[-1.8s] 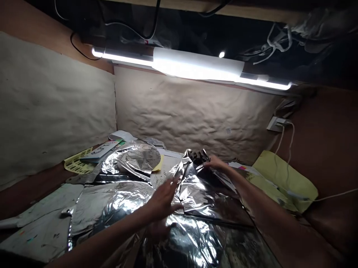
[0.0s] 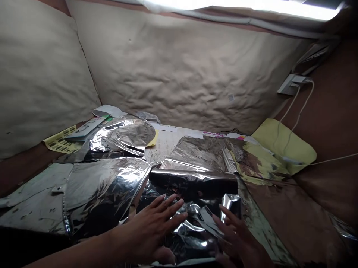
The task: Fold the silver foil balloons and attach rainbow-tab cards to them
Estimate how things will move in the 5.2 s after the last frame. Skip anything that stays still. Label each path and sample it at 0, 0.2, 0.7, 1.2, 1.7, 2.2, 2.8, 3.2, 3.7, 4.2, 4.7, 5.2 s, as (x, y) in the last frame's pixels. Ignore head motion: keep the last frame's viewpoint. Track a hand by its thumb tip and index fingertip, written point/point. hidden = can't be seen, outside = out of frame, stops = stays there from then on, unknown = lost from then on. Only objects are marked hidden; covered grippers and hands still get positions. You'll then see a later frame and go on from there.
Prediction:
silver foil balloon: (193, 212) (195, 214) (187, 186) (192, 197) (188, 198) (191, 187) (195, 185) (192, 181) (189, 195) (191, 209) (190, 215) (192, 217)
left hand: (175, 263)/(190, 214) (173, 260)/(190, 217) (181, 155)/(181, 177) (173, 198)/(179, 201) (185, 201)/(198, 189) (173, 166)/(179, 158) (187, 192)/(191, 172) (182, 196)/(188, 173) (176, 217)/(185, 198) (178, 224)/(191, 200) (177, 225)/(192, 205) (173, 240)/(189, 217)
right hand: (219, 247)/(211, 217) (221, 266)/(205, 244) (210, 184)/(212, 190) (219, 210)/(209, 209) (214, 199)/(216, 209) (206, 183)/(212, 197) (220, 181)/(219, 174) (194, 190)/(193, 172) (205, 178)/(201, 165) (202, 189)/(197, 172) (187, 189)/(181, 171) (202, 257)/(190, 235)

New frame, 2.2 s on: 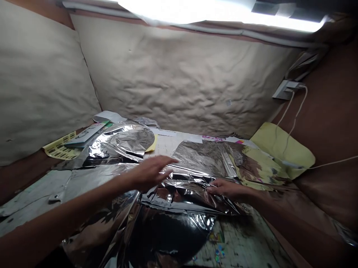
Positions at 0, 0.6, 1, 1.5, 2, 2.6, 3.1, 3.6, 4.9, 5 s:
silver foil balloon: (190, 194) (194, 192) (192, 187) (188, 203) (190, 217) (189, 224) (191, 225) (187, 204) (199, 206) (198, 201)
left hand: (172, 172)/(178, 163) (186, 199)/(191, 178) (181, 203)/(188, 179) (175, 226)/(184, 205) (176, 234)/(190, 208) (176, 235)/(191, 213) (171, 251)/(189, 226) (170, 228)/(170, 226) (185, 209)/(186, 204) (184, 204)/(186, 194)
right hand: (205, 189)/(212, 204) (220, 187)/(218, 180) (193, 197)/(192, 178) (204, 184)/(200, 171) (202, 196)/(197, 178) (186, 196)/(180, 176) outside/(189, 245) (190, 205)/(194, 216) (211, 206)/(209, 215) (207, 197)/(206, 205)

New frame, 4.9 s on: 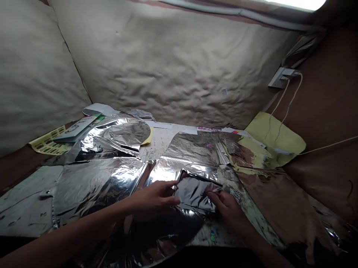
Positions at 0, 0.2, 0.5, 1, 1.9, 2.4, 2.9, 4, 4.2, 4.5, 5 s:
silver foil balloon: (196, 193) (194, 188) (191, 188) (196, 187) (196, 182) (195, 178) (187, 172) (189, 171) (190, 171) (188, 172) (188, 174)
rainbow-tab card in clear sleeve: hidden hidden hidden hidden hidden hidden hidden hidden hidden (238, 87) (174, 137)
rainbow-tab card: hidden hidden hidden hidden hidden hidden hidden hidden hidden (232, 92) (158, 126)
left hand: (182, 196)/(183, 192) (181, 191)/(183, 183) (177, 194)/(174, 165) (196, 198)/(192, 173) (189, 240)/(204, 225) (180, 169)/(175, 180) (166, 155)/(169, 146) (184, 184)/(190, 169) (183, 186)/(190, 169) (181, 189)/(191, 168) (184, 186)/(190, 168)
right hand: (207, 192)/(205, 200) (203, 184)/(203, 192) (200, 182)/(209, 191) (210, 183)/(212, 170) unknown

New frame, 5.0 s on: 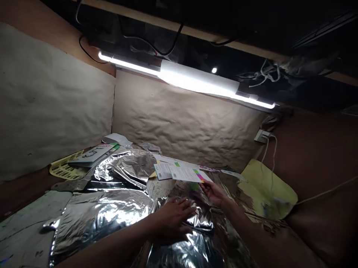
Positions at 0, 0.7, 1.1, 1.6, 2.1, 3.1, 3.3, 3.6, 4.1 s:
silver foil balloon: (196, 216) (218, 216) (218, 220) (218, 220) (218, 220) outside (230, 263) (220, 231) (216, 231)
rainbow-tab card in clear sleeve: (182, 174) (181, 186) (179, 186) (176, 174) (175, 189) (176, 214) (178, 218) (183, 221) (187, 223)
rainbow-tab card: (171, 162) (174, 169) stops
left hand: (194, 231)/(198, 209) (179, 206)/(179, 195) (183, 212)/(182, 197) (177, 201)/(182, 174) (175, 215)/(189, 178) (172, 240)/(185, 198) (174, 244)/(188, 202) (182, 254)/(190, 204) (186, 254)/(195, 202)
right hand: (203, 180)/(202, 184) (223, 230)/(219, 218) (196, 176)/(196, 181) (189, 178)/(188, 178) (192, 192)/(188, 189) outside unknown

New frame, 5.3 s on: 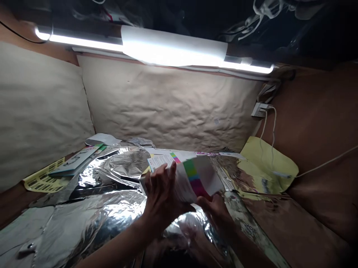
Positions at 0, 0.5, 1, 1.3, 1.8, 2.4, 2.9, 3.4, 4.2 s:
rainbow-tab card in clear sleeve: (179, 182) (185, 234) (188, 256) (190, 261) (189, 258) (190, 262) outside outside (172, 246)
left hand: (193, 207)/(173, 162) (183, 196)/(184, 191) (174, 204)/(177, 202) (175, 207)/(179, 209) (176, 214)/(187, 209) (176, 217)/(187, 212) (178, 243)/(185, 228) (181, 246)/(185, 236) (175, 201)/(177, 204)
right hand: (202, 192)/(197, 173) (192, 194)/(186, 193) (193, 204)/(191, 204) (190, 204)/(191, 207) (190, 219)/(185, 211) (189, 226)/(187, 220) (188, 222)/(188, 224) (200, 228)/(190, 215) (186, 200)/(186, 207)

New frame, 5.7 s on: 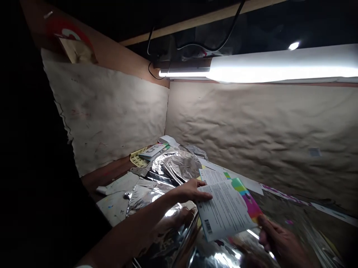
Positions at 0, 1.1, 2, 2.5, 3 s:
rainbow-tab card in clear sleeve: (227, 208) (156, 144) stops
silver foil balloon: (154, 197) (154, 197) (165, 187) (209, 213) (205, 235)
left hand: (216, 199)/(215, 196) (166, 163)/(164, 158) (181, 170)/(184, 170) (174, 171)/(179, 165) unknown
right hand: (255, 218)/(256, 233) (214, 189)/(216, 181) (184, 150)/(184, 155) (251, 188)/(253, 186) (300, 233)/(313, 226)

